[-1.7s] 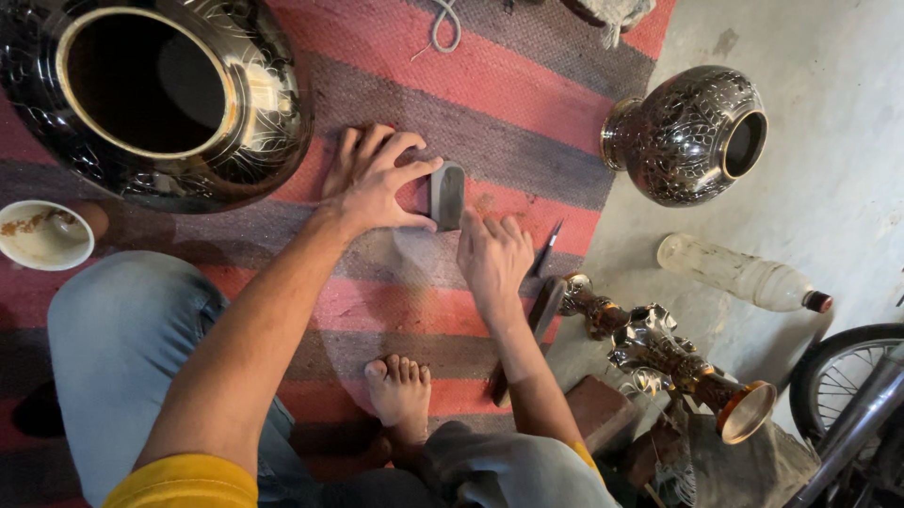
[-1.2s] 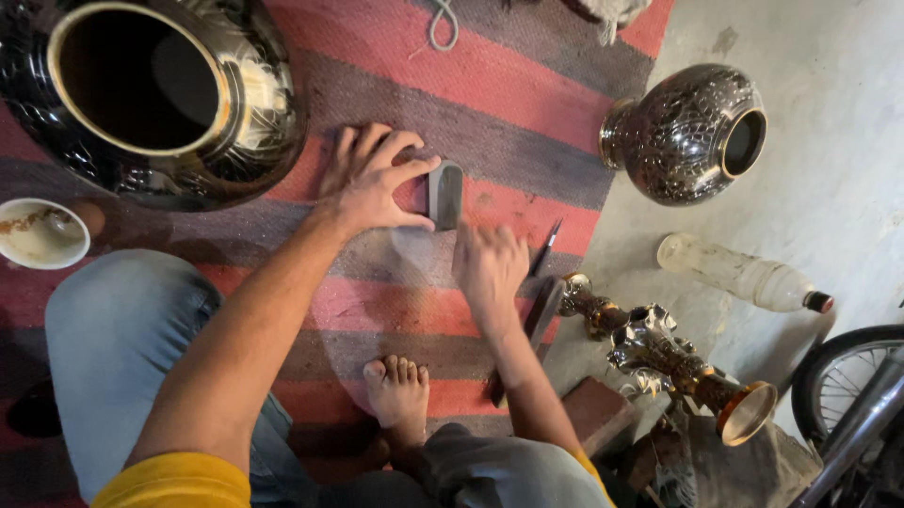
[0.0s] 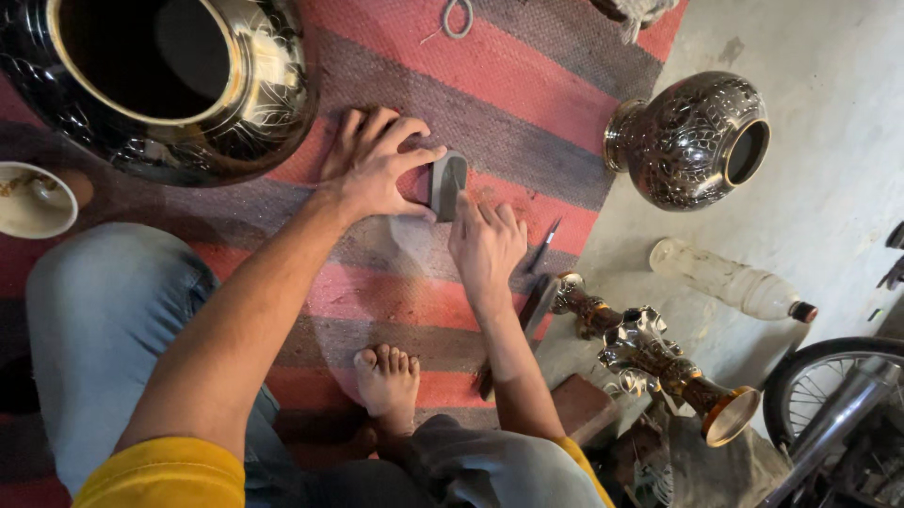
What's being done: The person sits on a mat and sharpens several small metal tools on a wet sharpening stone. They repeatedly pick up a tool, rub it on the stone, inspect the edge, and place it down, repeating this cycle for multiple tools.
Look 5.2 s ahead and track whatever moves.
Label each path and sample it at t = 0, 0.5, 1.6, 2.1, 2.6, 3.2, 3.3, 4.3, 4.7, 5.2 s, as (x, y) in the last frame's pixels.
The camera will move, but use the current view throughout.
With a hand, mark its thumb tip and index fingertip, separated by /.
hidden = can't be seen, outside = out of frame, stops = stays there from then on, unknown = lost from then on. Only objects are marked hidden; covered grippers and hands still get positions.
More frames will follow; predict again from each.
small metal engraving chisel: (459, 189) (455, 184) (451, 218) (450, 220) (449, 217) (452, 197) (455, 184) (462, 187) stops
right hand: (462, 213)/(463, 200) (459, 209)/(459, 197) (454, 228)/(456, 223) (453, 230)/(455, 230) (452, 225)/(454, 225) (454, 217)/(455, 207) (457, 205)/(458, 195) (465, 209)/(466, 197) stops

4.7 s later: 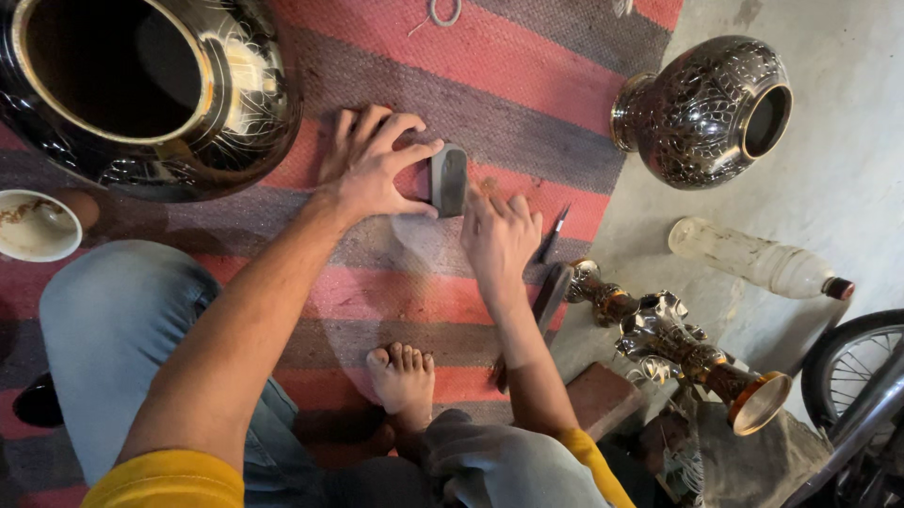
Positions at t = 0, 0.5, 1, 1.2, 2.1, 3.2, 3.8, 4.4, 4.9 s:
small metal engraving chisel: (469, 179) (467, 181) (463, 178) (460, 216) (457, 197) hidden hidden (569, 360) (525, 331)
left hand: (426, 225)/(434, 150) (427, 222)/(435, 149) (428, 222)/(435, 149) (429, 222)/(435, 150) (429, 224)/(437, 149) (206, 352)/(140, 283) (184, 330)/(121, 286) (570, 419)/(586, 380) (584, 447)/(594, 422)
right hand: (476, 205)/(474, 191) (473, 200)/(473, 189) (469, 201)/(469, 189) (465, 224)/(466, 222) (464, 214)/(464, 208) (538, 125)/(539, 95) outside (558, 401)/(544, 357) (539, 384)/(548, 351)

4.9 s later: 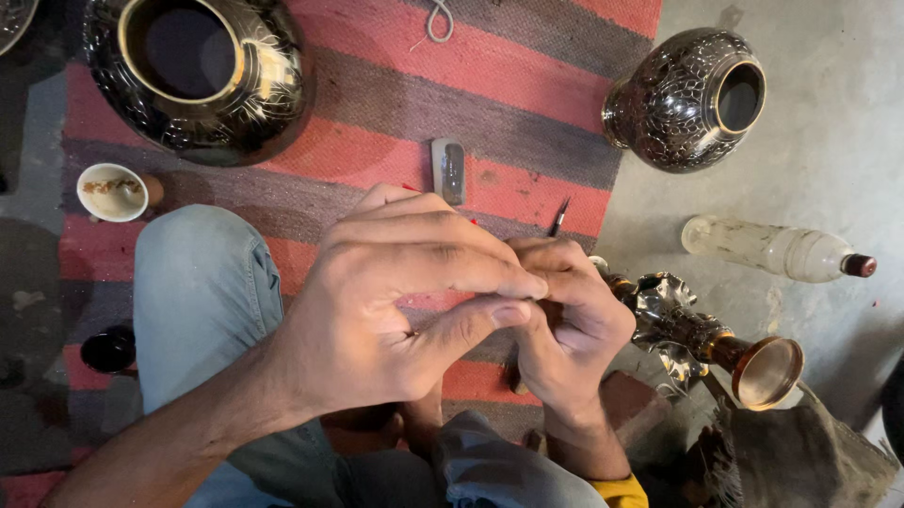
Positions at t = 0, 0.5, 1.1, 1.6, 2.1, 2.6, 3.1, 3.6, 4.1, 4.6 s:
small metal engraving chisel: (495, 265) (480, 267) (476, 239) (469, 242) (473, 238) (472, 228) (470, 219) (470, 214) stops
left hand: (519, 319)/(522, 289) (468, 278)/(477, 270) (440, 210)/(443, 148) (433, 228)/(440, 160) stops
right hand: (503, 304)/(517, 284) (484, 296)/(487, 289) (475, 238)/(476, 232) (468, 240)/(471, 234) (473, 233)/(475, 234) (471, 222)/(478, 227) (470, 220)/(474, 217) (470, 215)/(477, 215) (470, 211)/(477, 214) (469, 208)/(475, 208)

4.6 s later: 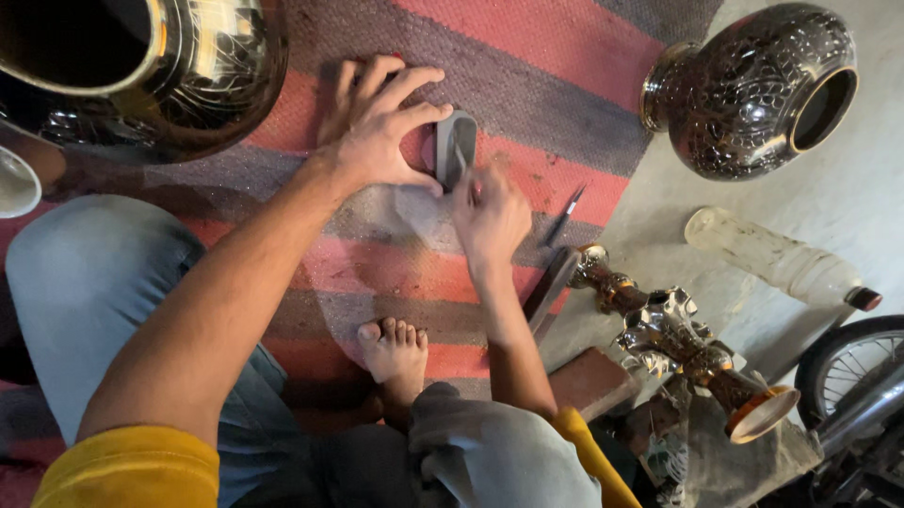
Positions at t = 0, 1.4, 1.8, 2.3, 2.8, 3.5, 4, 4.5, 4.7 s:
small metal engraving chisel: (468, 176) (465, 194) (464, 212) (463, 209) (464, 208) (474, 163) (476, 165) (480, 167) (474, 212)
right hand: (466, 178)/(473, 178) (463, 190)/(467, 189) (460, 205)/(466, 206) (462, 203)/(469, 207) (460, 199)/(464, 203) (473, 168)/(479, 165) (476, 167)/(483, 170) (480, 166)/(485, 166) (471, 202)/(476, 208)

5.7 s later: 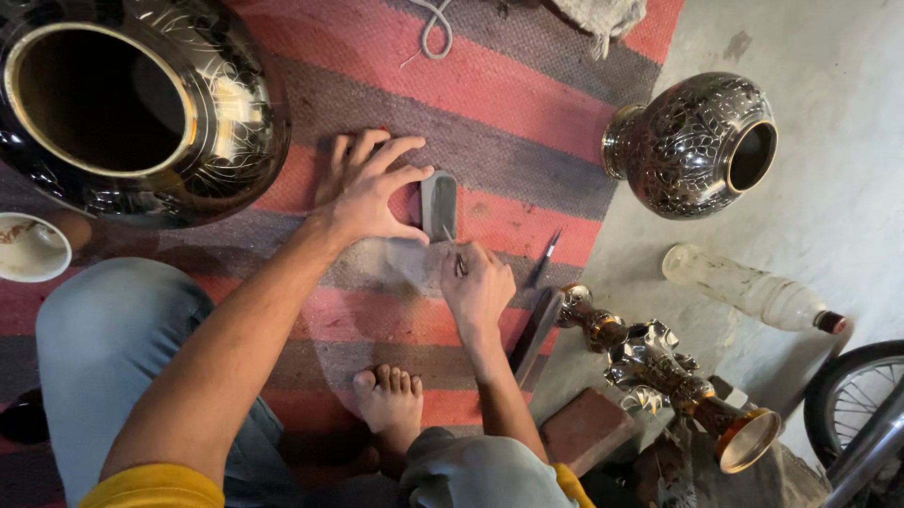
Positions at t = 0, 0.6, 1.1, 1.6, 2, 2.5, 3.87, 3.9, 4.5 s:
small metal engraving chisel: (455, 254) (455, 229) (451, 256) (576, 101) (580, 47) (549, 256) (592, 378) (592, 375) (459, 303)
left hand: (417, 247)/(425, 175) (416, 248)/(425, 175) (417, 247)/(425, 175) (431, 209)/(424, 198) (439, 274)/(423, 266) (512, 277)/(512, 215) (589, 412)/(591, 387) (586, 408)/(589, 384) (461, 282)/(455, 264)
right hand: (454, 248)/(462, 257) (454, 225)/(460, 229) (450, 255)/(458, 255) (572, 100)/(578, 119) (573, 13)/(586, 25) (534, 267)/(551, 262) (573, 402)/(555, 379) (573, 400)/(557, 378) (461, 294)/(458, 286)

